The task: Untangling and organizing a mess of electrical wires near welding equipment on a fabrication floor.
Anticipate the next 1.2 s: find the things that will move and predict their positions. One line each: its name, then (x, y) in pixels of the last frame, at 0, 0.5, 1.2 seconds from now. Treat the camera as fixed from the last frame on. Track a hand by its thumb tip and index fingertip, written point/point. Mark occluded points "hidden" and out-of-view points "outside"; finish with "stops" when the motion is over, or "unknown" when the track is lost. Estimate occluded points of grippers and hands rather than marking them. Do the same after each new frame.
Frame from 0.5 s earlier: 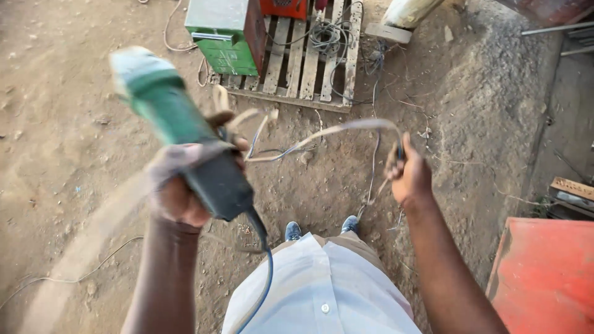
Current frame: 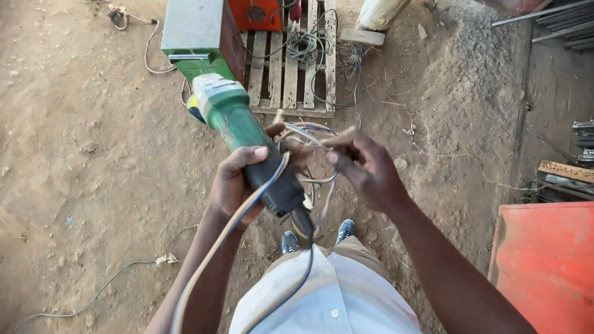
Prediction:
green and black angle grinder: (249, 147) (288, 126) (405, 64)
tangled beige and blue power cord: (306, 153) (339, 132) (407, 104)
left hand: (266, 152)/(284, 122) (281, 116)/(306, 95) (404, 54)/(423, 49)
right hand: (329, 154)/(323, 143) (356, 186)/(353, 187) (419, 174)/(412, 170)

